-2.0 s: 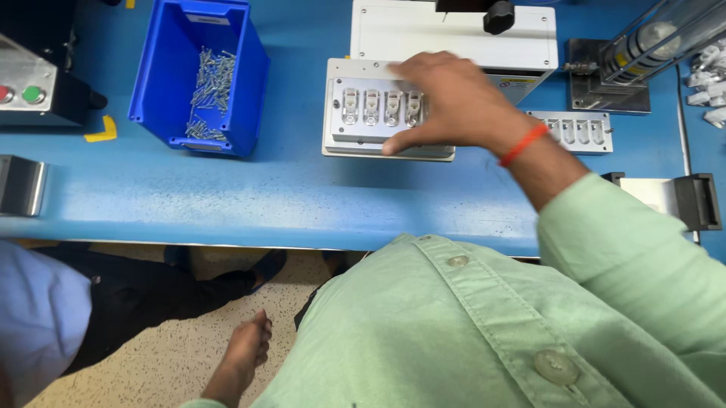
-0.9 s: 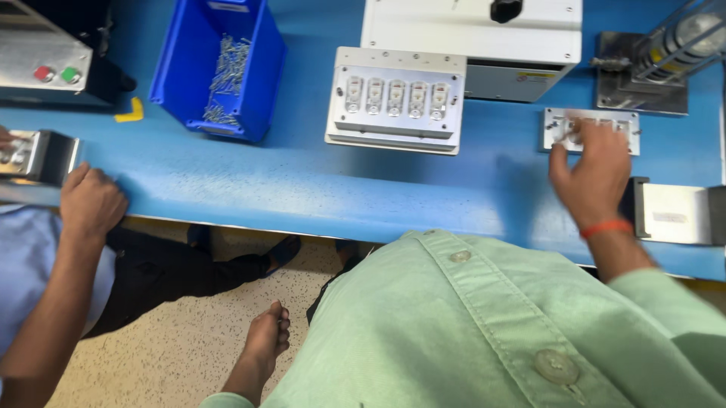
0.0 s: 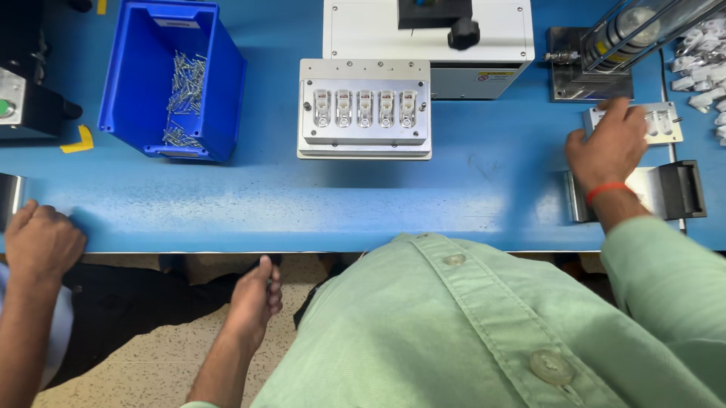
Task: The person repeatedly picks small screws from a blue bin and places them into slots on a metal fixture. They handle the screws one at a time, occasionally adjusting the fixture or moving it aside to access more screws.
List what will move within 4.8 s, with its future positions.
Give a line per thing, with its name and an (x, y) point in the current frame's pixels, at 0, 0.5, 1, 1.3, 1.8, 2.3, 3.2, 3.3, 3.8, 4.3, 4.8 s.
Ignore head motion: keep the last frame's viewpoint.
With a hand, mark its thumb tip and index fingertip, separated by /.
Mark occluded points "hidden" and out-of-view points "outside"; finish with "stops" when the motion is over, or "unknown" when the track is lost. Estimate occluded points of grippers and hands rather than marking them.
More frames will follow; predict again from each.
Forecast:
empty five-slot metal fixture plate: hidden hidden hidden hidden hidden hidden hidden hidden (286, 195) (309, 196) (338, 195)
bunch of small screws: hidden (363, 204) (427, 176) (469, 165) (517, 160) (510, 172) (473, 164) (457, 163) (393, 169) (384, 179) (350, 207)
left hand: (266, 260)/(279, 282) (359, 183)/(382, 183) (432, 139)/(464, 142) (464, 139)/(495, 148) (511, 153)/(526, 161) (533, 166)/(531, 177) (502, 161)/(501, 171) (488, 163)/(487, 171) (392, 171)/(396, 180) (379, 181)/(391, 191) (363, 172)/(376, 183)
right hand: (574, 137)/(600, 116) (456, 203)/(452, 197) (460, 171)/(459, 139) (483, 172)/(480, 155) (542, 160)/(540, 153) (549, 169)/(542, 160) (512, 163)/(510, 150) (497, 162)/(495, 150) (432, 237)/(423, 221) (369, 232)/(367, 217) (393, 216)/(381, 189)

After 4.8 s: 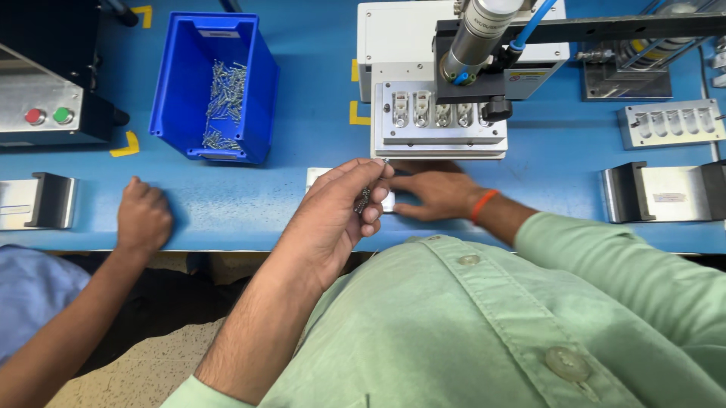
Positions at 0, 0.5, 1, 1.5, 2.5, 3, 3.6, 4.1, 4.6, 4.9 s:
empty five-slot metal fixture plate: (349, 188) (548, 118) stops
bunch of small screws: (363, 198) (403, 154) (413, 148) (422, 143) (462, 131) (441, 131) (429, 134) (384, 143) (376, 142) (391, 141)
left hand: (377, 164)/(389, 175) (399, 152)/(411, 169) (482, 120)/(488, 146) (426, 149)/(447, 151) (461, 134)/(471, 133) (440, 134)/(452, 132) (429, 141)/(439, 137) (384, 149)/(392, 147) (375, 146)/(387, 131) (386, 143)/(387, 120)
right hand: (402, 211)/(391, 184) (589, 118)/(599, 106) (535, 98)/(535, 88) (491, 92)/(500, 83) (523, 73)/(527, 69) (508, 83)/(513, 81) (539, 72)/(540, 70) (468, 75)/(473, 71) (398, 83)/(403, 78) (394, 91)/(400, 84)

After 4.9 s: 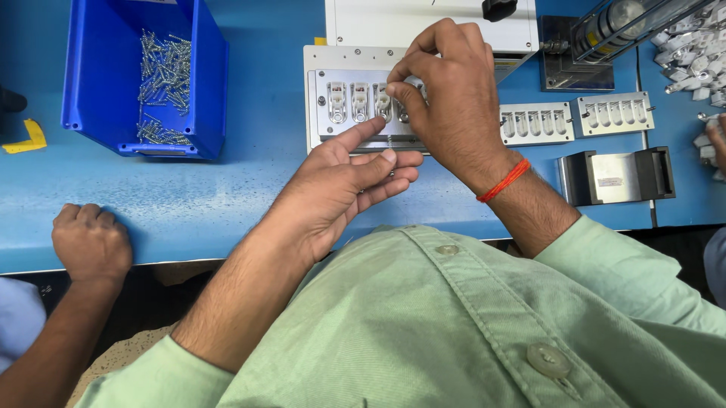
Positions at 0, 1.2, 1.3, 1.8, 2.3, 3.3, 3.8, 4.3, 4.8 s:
bunch of small screws: (389, 147) (383, 138) (384, 137) (390, 130) (369, 138) (322, 170) (303, 160) (316, 154) (327, 130)
left hand: (389, 152)/(380, 122) (384, 143)/(390, 142) (383, 143)/(390, 142) (388, 141)/(400, 141) (357, 124)/(368, 121) (324, 140)/(342, 133) (310, 168)/(313, 120) (320, 166)/(287, 104) (323, 141)/(293, 79)
right hand: (389, 91)/(397, 84) (411, 91)/(418, 85) (405, 95)/(412, 88) (402, 128)/(395, 118) (394, 86)/(399, 75) (388, 80)/(390, 70) (360, 97)/(362, 87) (353, 104)/(351, 81) (344, 127)/(341, 111)

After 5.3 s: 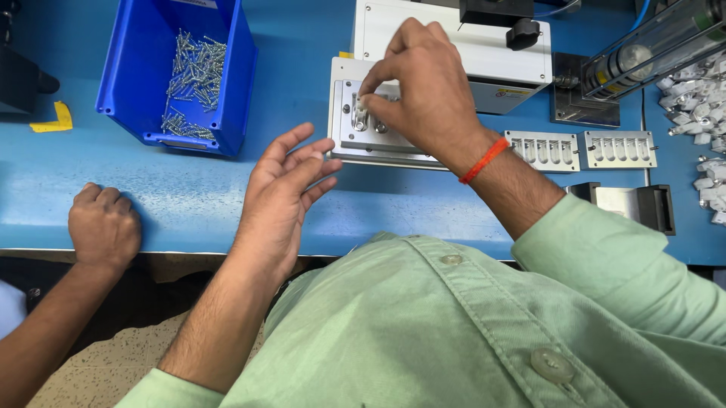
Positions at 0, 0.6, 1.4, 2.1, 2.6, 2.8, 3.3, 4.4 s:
metal fixture plate loaded with white parts: (383, 118) (396, 118) (180, 57) (157, 78) hidden hidden hidden hidden
left hand: (316, 154)/(313, 127) (273, 223)/(280, 219) (229, 370)/(238, 365) (223, 343)/(233, 340) (267, 270)/(270, 280) (302, 238)/(301, 249) (229, 140)/(219, 134) (190, 63)/(202, 62)
right hand: (369, 104)/(369, 94) (404, 161)/(397, 80) (211, 100)/(212, 35) (184, 157)/(172, 104) (449, 224)/(467, 236) (467, 208)/(476, 232) (470, 201)/(474, 224) (469, 199)/(473, 221)

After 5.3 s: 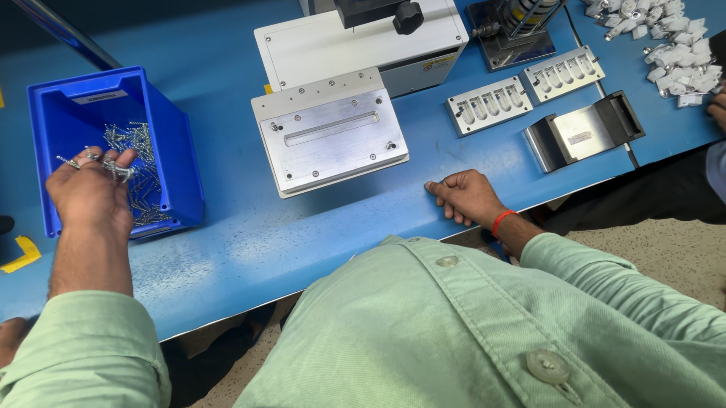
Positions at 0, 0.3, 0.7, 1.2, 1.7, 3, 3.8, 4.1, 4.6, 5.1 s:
bunch of small screws: (104, 165) (72, 155) (91, 159) (95, 175) (71, 188) (343, 249) (411, 210) (426, 204) (425, 205) (425, 193)
left hand: (88, 155)/(99, 150) (80, 151)/(89, 146) (89, 154)/(110, 157) (100, 172)/(115, 174) (81, 178)/(95, 178) (340, 230)/(351, 236) (426, 197)/(424, 203) (446, 194)/(440, 198) (445, 196)/(439, 193) (441, 187)/(437, 186)
right hand: (430, 188)/(442, 206) (430, 187)/(442, 207) (430, 189)/(441, 207) (430, 188)/(442, 206) (431, 188)/(442, 206) (438, 197)/(444, 212) (451, 191)/(454, 206) (455, 191)/(457, 206) (457, 189)/(458, 205) (457, 185)/(457, 203)

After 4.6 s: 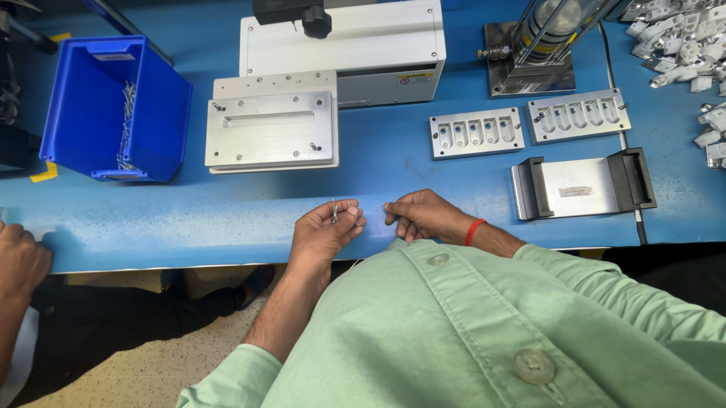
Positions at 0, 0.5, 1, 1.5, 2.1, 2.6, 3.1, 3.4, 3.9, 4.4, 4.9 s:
bunch of small screws: (335, 213) (332, 201) (331, 203) (289, 209) (238, 204) (197, 209) (196, 207) (206, 201) (256, 195) (317, 203) (332, 182)
left hand: (354, 209)/(357, 206) (345, 199)/(353, 198) (347, 205)/(352, 197) (300, 207)/(315, 204) (247, 213)/(264, 202) (211, 221)/(227, 210) (204, 219)/(225, 212) (210, 210)/(233, 203) (268, 200)/(285, 194) (333, 210)/(345, 203) (341, 185)/(356, 184)
right hand: (390, 207)/(390, 224) (395, 203)/(393, 221) (393, 200)/(394, 219) (378, 201)/(382, 222) (367, 205)/(370, 227) (315, 243)/(344, 236) (321, 244)/(349, 233) (327, 244)/(352, 234) (334, 238)/(354, 239) (341, 197)/(330, 182) (346, 182)/(340, 172)

